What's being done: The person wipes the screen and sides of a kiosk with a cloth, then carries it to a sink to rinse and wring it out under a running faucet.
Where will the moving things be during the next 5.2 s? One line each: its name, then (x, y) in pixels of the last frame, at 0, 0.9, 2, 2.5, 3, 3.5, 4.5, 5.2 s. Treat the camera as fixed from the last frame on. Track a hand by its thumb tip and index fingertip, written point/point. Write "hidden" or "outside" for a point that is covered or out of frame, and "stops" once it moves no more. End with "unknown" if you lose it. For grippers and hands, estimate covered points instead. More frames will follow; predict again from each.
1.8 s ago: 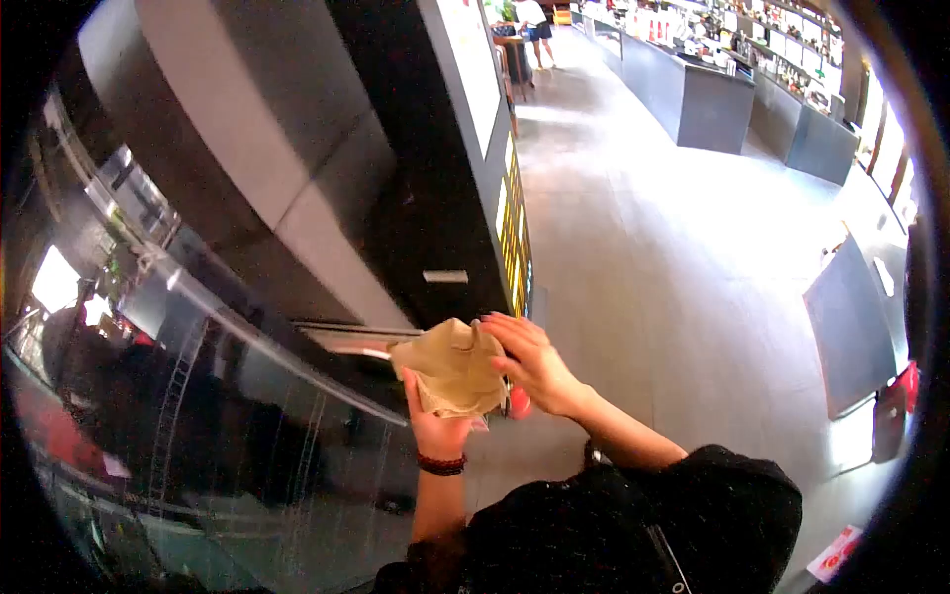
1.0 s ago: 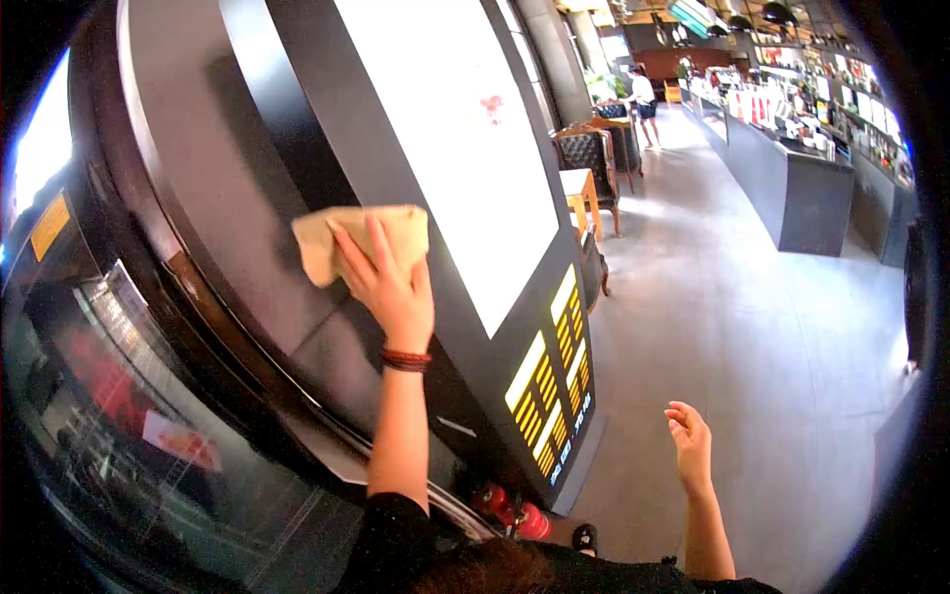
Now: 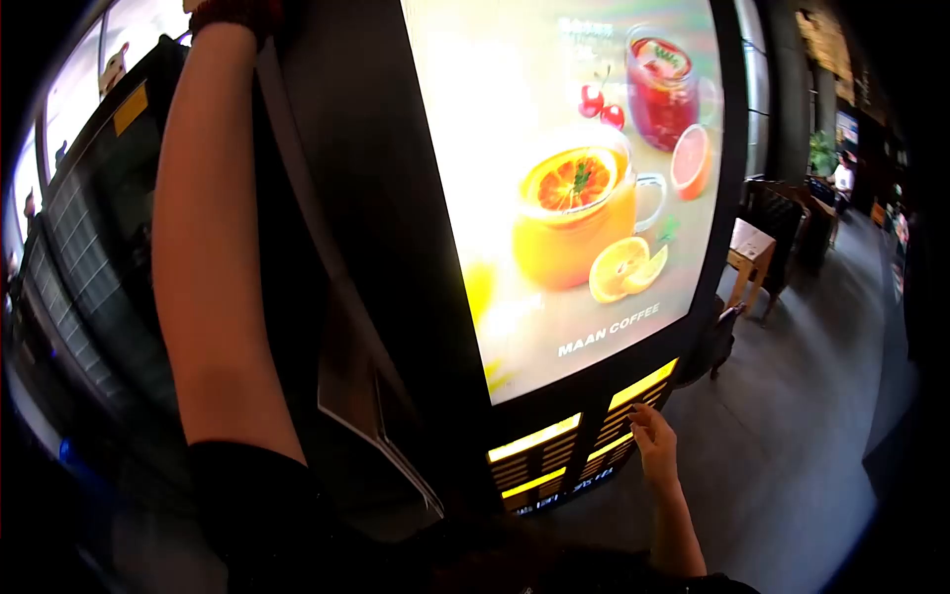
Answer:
beige cleaning cloth: hidden (434, 397) (590, 380) (618, 368) (662, 340) (718, 257) outside (524, 300)
left hand: outside (485, 407)/(487, 375) (616, 409)/(618, 380) (618, 411)/(623, 389) (579, 405)/(592, 393) (578, 415)/(563, 387) (575, 413)/(577, 385) (558, 421)/(568, 398)
right hand: (636, 426)/(638, 407) (565, 427)/(562, 405) (596, 424)/(604, 387) (619, 387)/(629, 350) (654, 342)/(672, 319) (726, 251)/(738, 229) unknown

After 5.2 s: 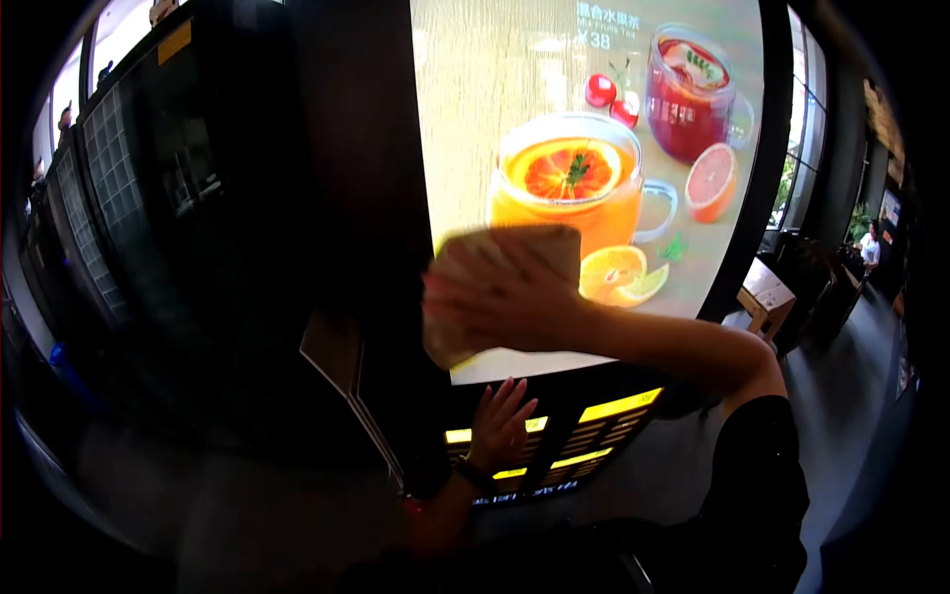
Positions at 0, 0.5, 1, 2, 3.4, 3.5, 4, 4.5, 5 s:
beige cleaning cloth: (497, 285) (578, 188) (659, 214) (742, 251) (619, 424) (601, 428) (488, 453) (474, 461) (535, 452)
right hand: (473, 331)/(433, 291) (567, 184)/(550, 156) unknown

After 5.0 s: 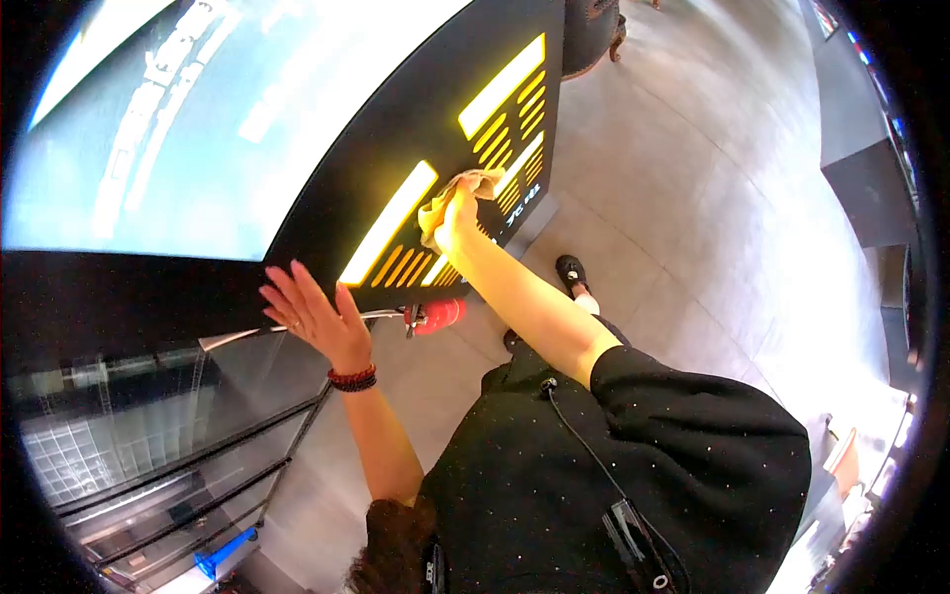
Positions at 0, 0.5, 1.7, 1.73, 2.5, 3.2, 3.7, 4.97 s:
beige cleaning cloth: (457, 202) (527, 129) outside outside outside outside outside outside
left hand: (335, 282)/(291, 260) (442, 151)/(382, 127) outside outside outside outside outside outside
right hand: (471, 176)/(450, 181) (542, 106)/(519, 110) outside outside/(530, 4) outside outside outside outside

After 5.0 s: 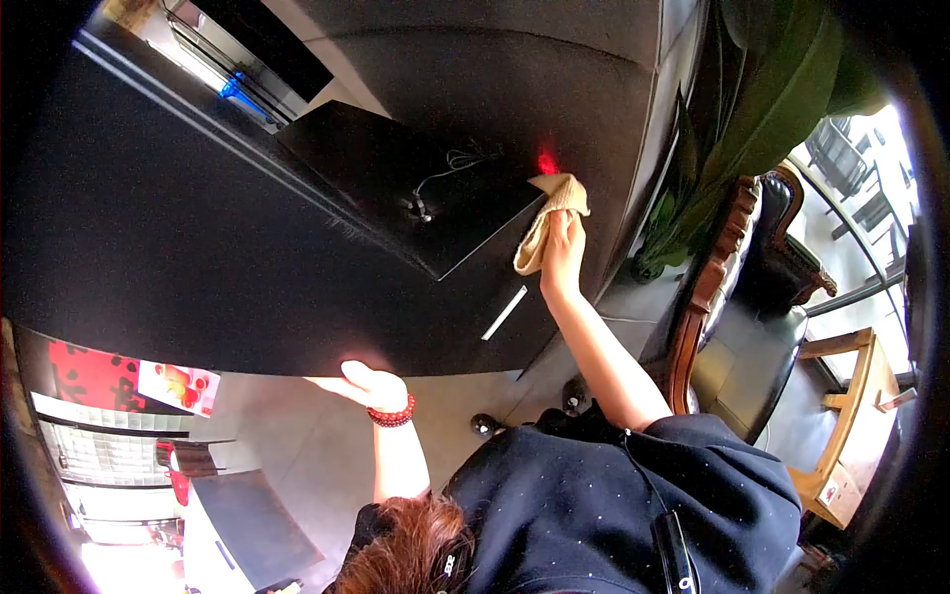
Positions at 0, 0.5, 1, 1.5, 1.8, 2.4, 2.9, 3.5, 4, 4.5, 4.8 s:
beige cleaning cloth: (551, 212) (455, 307) (560, 250) (525, 313) (511, 306) (497, 357) (538, 279) (532, 329) (461, 362) (493, 355) (436, 331)
left hand: (341, 362)/(291, 360) (334, 361)/(292, 368) (343, 351)/(309, 367) (327, 354)/(279, 357) (344, 352)/(295, 356) (367, 360)/(301, 356) (371, 374)/(314, 369) unknown
right hand: (560, 208)/(548, 210) (438, 354)/(429, 318) (547, 257)/(551, 241) (516, 310)/(519, 301) (482, 324)/(503, 302) (483, 373)/(482, 357) (524, 300)/(535, 280) (522, 324)/(523, 319) (428, 386)/(443, 365) (482, 353)/(488, 344) (404, 349)/(410, 335)

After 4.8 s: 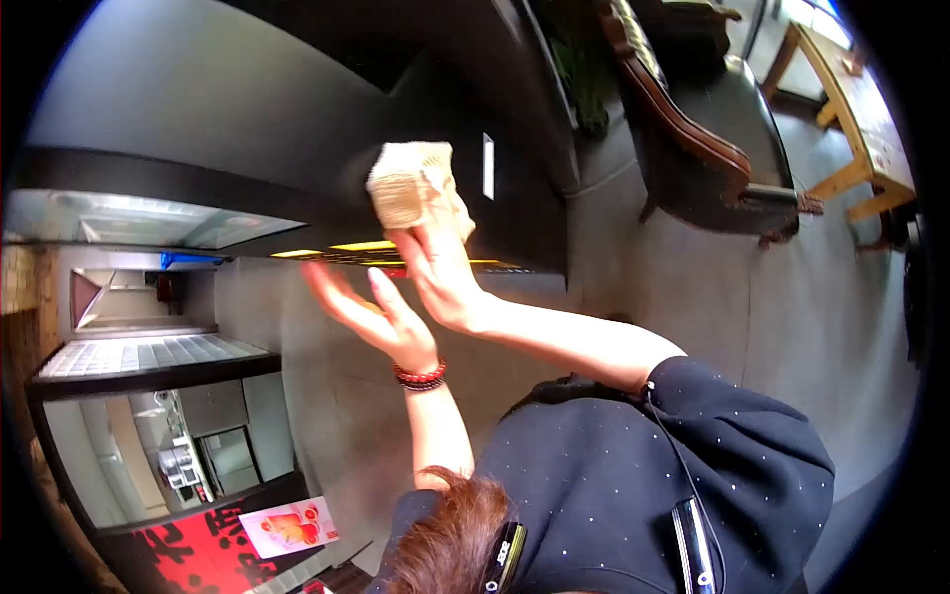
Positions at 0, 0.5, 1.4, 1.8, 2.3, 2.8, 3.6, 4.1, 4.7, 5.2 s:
beige cleaning cloth: (416, 189) (439, 210) (525, 237) (541, 237) (541, 200) (527, 184) (559, 216) (539, 252) (559, 238) (553, 190)
left hand: (372, 274)/(311, 268) (400, 297)/(342, 284) (489, 265)/(447, 254) (489, 242)/(455, 242) (476, 234)/(460, 237) (475, 240)/(452, 246) (435, 254)/(428, 251) (507, 243)/(493, 237) (506, 249)/(491, 240) (500, 242)/(487, 234)
right hand: (398, 235)/(394, 213) (444, 256)/(418, 242) (515, 247)/(517, 230) (530, 242)/(531, 235) (536, 211)/(536, 199) (520, 199)/(520, 186) (555, 215)/(552, 214) (531, 272)/(534, 253) (551, 239)/(549, 238) (549, 194)/(547, 190)

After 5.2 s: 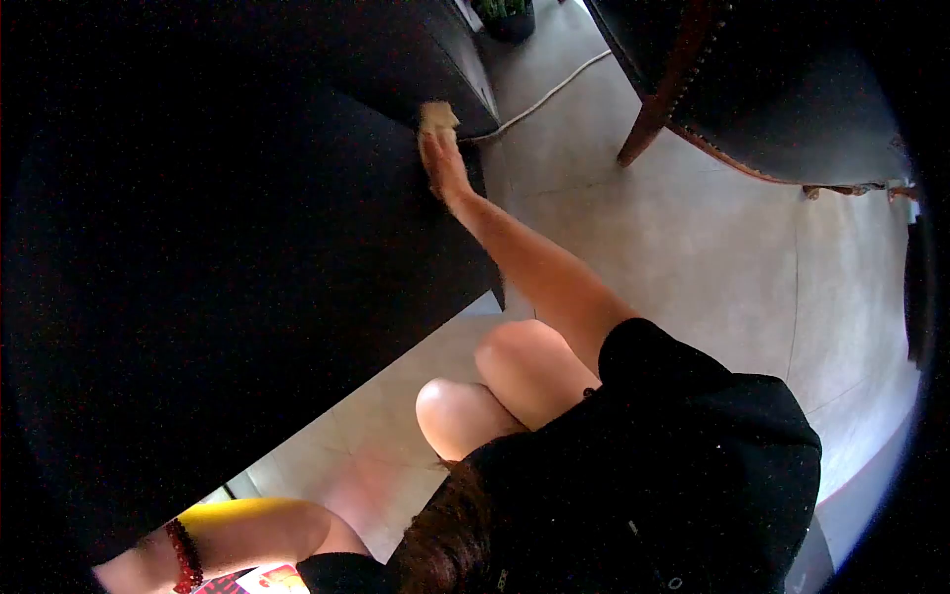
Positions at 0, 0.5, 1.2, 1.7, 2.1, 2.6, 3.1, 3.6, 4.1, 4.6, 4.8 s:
beige cleaning cloth: (436, 125) (490, 238) (341, 106) (294, 71) hidden hidden hidden hidden hidden hidden hidden
right hand: (427, 135)/(427, 129) (465, 246)/(475, 227) (325, 151)/(328, 118) (280, 113)/(297, 112) unknown

